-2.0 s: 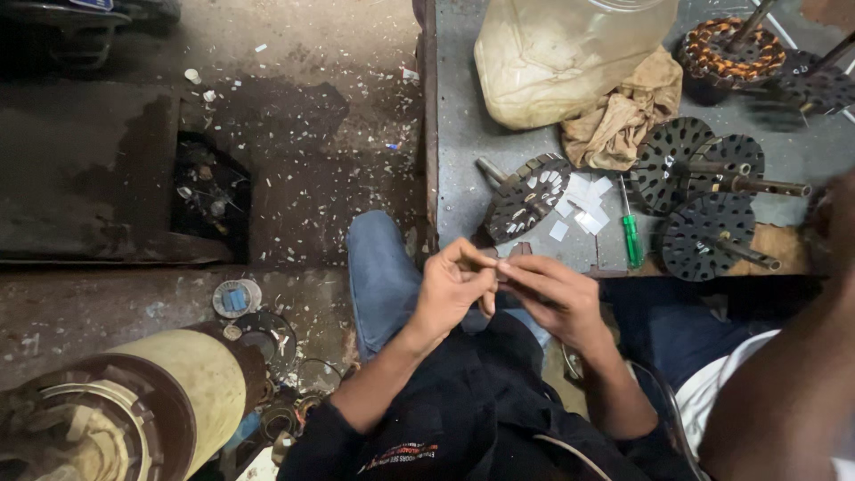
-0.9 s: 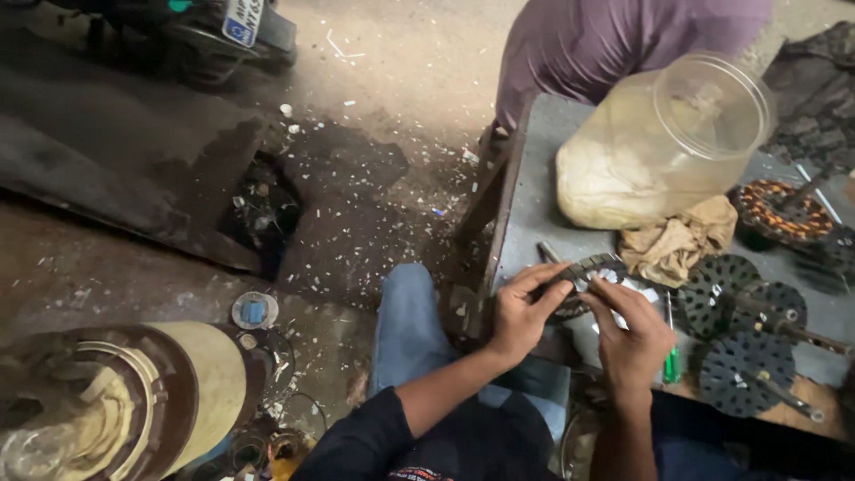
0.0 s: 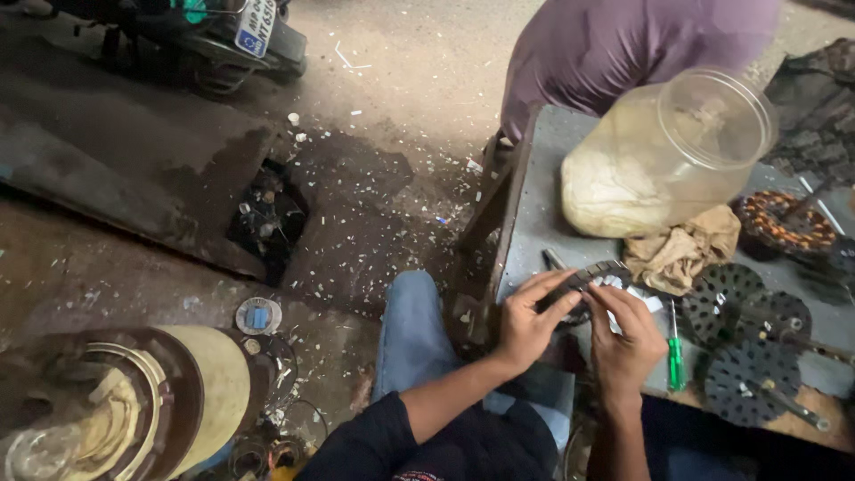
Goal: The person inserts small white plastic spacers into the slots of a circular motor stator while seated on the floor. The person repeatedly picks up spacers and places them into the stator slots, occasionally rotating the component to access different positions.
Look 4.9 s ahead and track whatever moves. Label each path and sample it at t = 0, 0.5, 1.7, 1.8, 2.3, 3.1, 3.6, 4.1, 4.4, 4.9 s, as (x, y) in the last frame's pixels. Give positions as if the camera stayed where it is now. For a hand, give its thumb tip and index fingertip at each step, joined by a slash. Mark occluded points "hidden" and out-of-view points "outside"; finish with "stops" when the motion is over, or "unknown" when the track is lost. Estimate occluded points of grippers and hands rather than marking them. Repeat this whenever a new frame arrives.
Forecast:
black stator with white slot spacers: (588, 286) (557, 284) (572, 295) (572, 297) (579, 288) (579, 288) (579, 288) (576, 280) (579, 284) (576, 289)
small white plastic spacer: hidden hidden hidden hidden (610, 340) (571, 344) (573, 340) (583, 273) (584, 274) (581, 282)
left hand: (576, 297)/(571, 274) (559, 275)/(554, 254) (578, 286)/(569, 261) (579, 288)/(570, 264) (601, 350)/(602, 331) (569, 349)/(566, 345) (562, 336)/(567, 324) (565, 270)/(566, 251) (564, 275)/(570, 261) (560, 278)/(569, 262)
right hand: (589, 297)/(598, 286) (633, 333)/(643, 327) (604, 324)/(613, 306) (606, 326)/(613, 308) (619, 351)/(625, 337) (579, 358)/(580, 343) (582, 343)/(591, 328) (586, 278)/(592, 272) (585, 276)/(594, 274) (585, 287)/(595, 283)

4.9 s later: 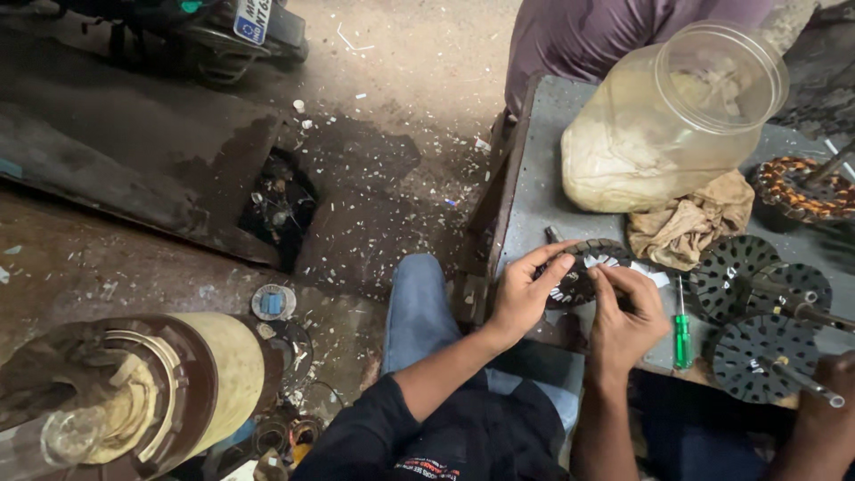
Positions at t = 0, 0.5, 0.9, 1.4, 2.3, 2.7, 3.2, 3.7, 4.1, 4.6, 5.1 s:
black stator with white slot spacers: (585, 271) (585, 270) (583, 273) (578, 271) (563, 261) (563, 259) (576, 275) (567, 269) stops
small white plastic spacer: hidden hidden hidden hidden (622, 289) (618, 287) (648, 313) (582, 326) (546, 321) (573, 274) (560, 254)
left hand: (569, 261)/(578, 245) (572, 263)/(576, 245) (573, 263)/(576, 244) (580, 262)/(571, 239) (568, 255)/(559, 233) (568, 254)/(557, 228) (581, 270)/(572, 237) (576, 329)/(576, 318) (540, 322)/(538, 317) (531, 259)/(525, 239) (538, 251)/(545, 241)
right hand: (595, 270)/(605, 265) (589, 267)/(601, 261) (619, 303)/(630, 292) (684, 330)/(692, 323) (630, 298)/(637, 293) (625, 297)/(633, 291) (649, 321)/(659, 307) (589, 333)/(598, 323) (555, 328)/(555, 315) (573, 283)/(585, 273) (555, 262)/(568, 254)

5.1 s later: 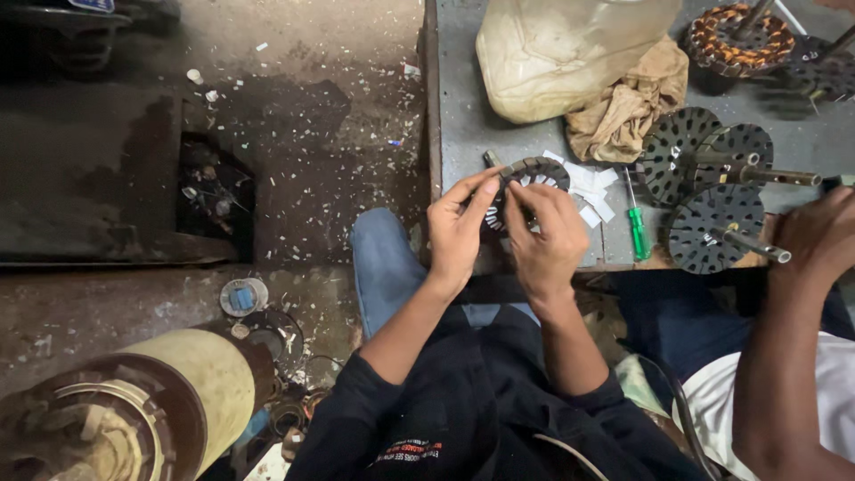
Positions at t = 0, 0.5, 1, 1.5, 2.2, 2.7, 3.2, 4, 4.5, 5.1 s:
black stator with white slot spacers: (526, 191) (523, 188) (531, 196) (503, 197) (503, 197) (503, 197) (503, 197) (503, 197) (491, 204) (496, 205)
small white plastic spacer: hidden hidden hidden hidden hidden (558, 253) (510, 261) (492, 278) (543, 251) (542, 233)
left hand: (491, 185)/(498, 172) (494, 182)/(501, 170) (525, 190)/(513, 166) (489, 194)/(475, 168) (453, 201)/(444, 174) (518, 253)/(524, 243) (494, 267)/(495, 257) (474, 271)/(471, 266) (460, 205)/(457, 181) (462, 207)/(464, 189)
right hand: (508, 194)/(518, 183) (522, 202)/(531, 191) (618, 226)/(623, 223) (601, 211)/(609, 205) (598, 215)/(605, 203) (562, 256)/(567, 242) (527, 278)/(531, 258) (524, 299)/(524, 274) (543, 267)/(553, 254) (543, 243)/(555, 230)

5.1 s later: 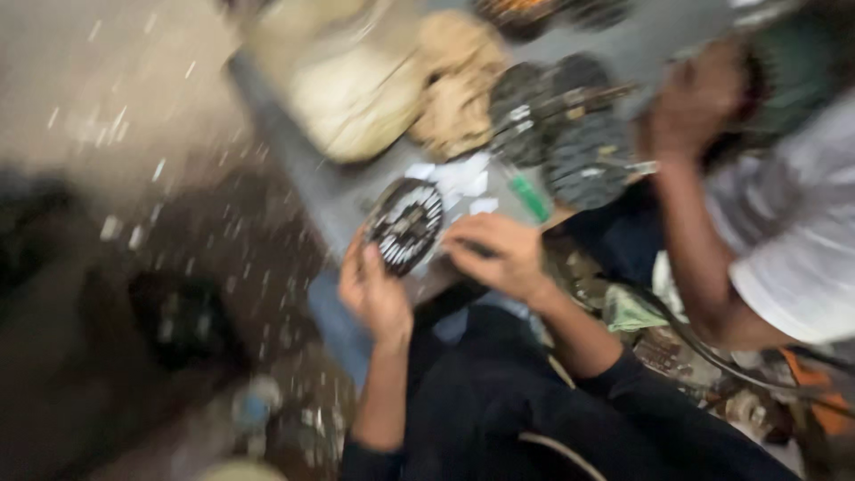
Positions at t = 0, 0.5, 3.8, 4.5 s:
black stator with white slot spacers: (406, 224) (428, 207) (384, 318) (376, 228)
small white plastic spacer: (445, 240) (403, 223) hidden hidden
left hand: (373, 246)/(369, 226) (396, 235)/(394, 214) (353, 340)/(343, 327) (342, 252)/(327, 231)
right hand: (451, 248)/(453, 233) (416, 229)/(414, 217) (367, 336)/(352, 329) (384, 265)/(369, 242)

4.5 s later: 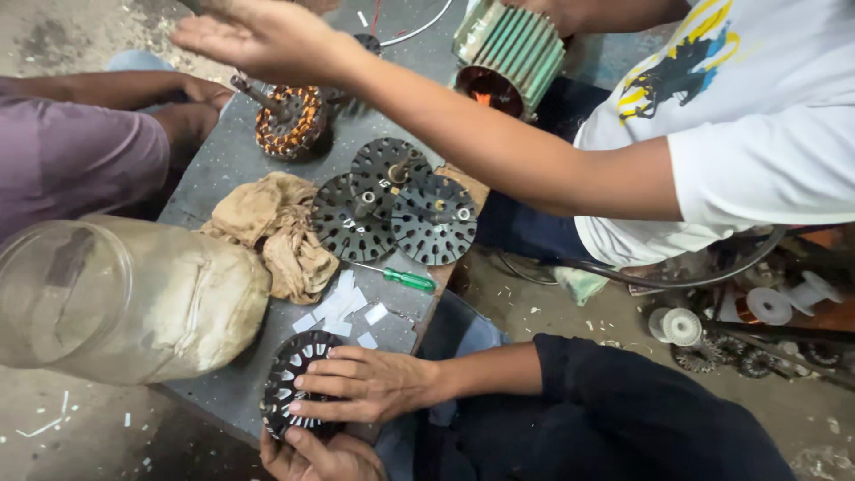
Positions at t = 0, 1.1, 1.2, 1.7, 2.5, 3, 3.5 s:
black stator with white slot spacers: (302, 385) (306, 382) (307, 382) (301, 377) (301, 380) (319, 382) (296, 443)
left hand: (290, 431)/(266, 425) (311, 416)/(292, 410) (311, 417)/(292, 410) (310, 408)/(289, 402) (309, 411)/(286, 403) (316, 404)/(302, 392) (341, 459)/(258, 420)
right hand: (332, 410)/(297, 407) (339, 401)/(299, 401) (343, 405)/(302, 408) (332, 395)/(302, 395) (332, 393)/(296, 400) (310, 356)/(284, 331) (368, 463)/(316, 416)

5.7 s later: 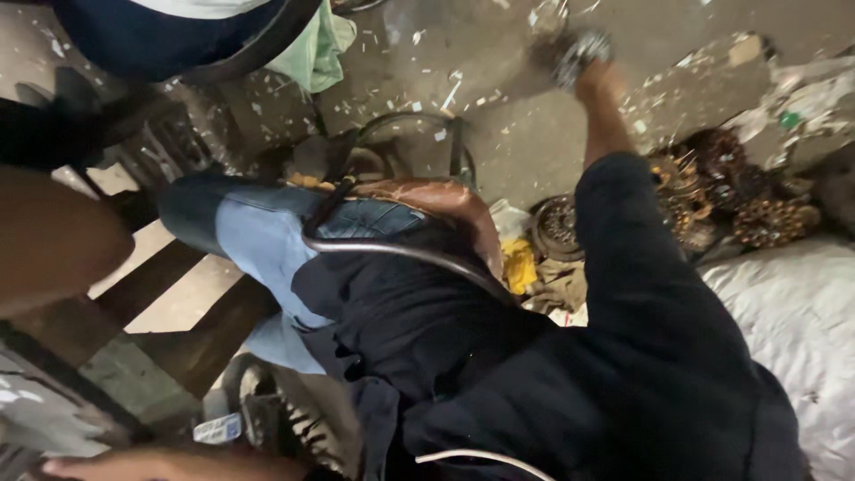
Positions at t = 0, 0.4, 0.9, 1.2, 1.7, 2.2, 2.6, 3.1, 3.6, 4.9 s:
black stator with white slot spacers: (583, 57) (615, 27) hidden hidden hidden hidden hidden hidden hidden hidden
left hand: outside/(13, 479) (20, 460)/(1, 463) outside outside outside outside outside outside outside outside
right hand: (576, 55)/(586, 55) (554, 74)/(565, 65) (365, 122)/(356, 105) outside unknown

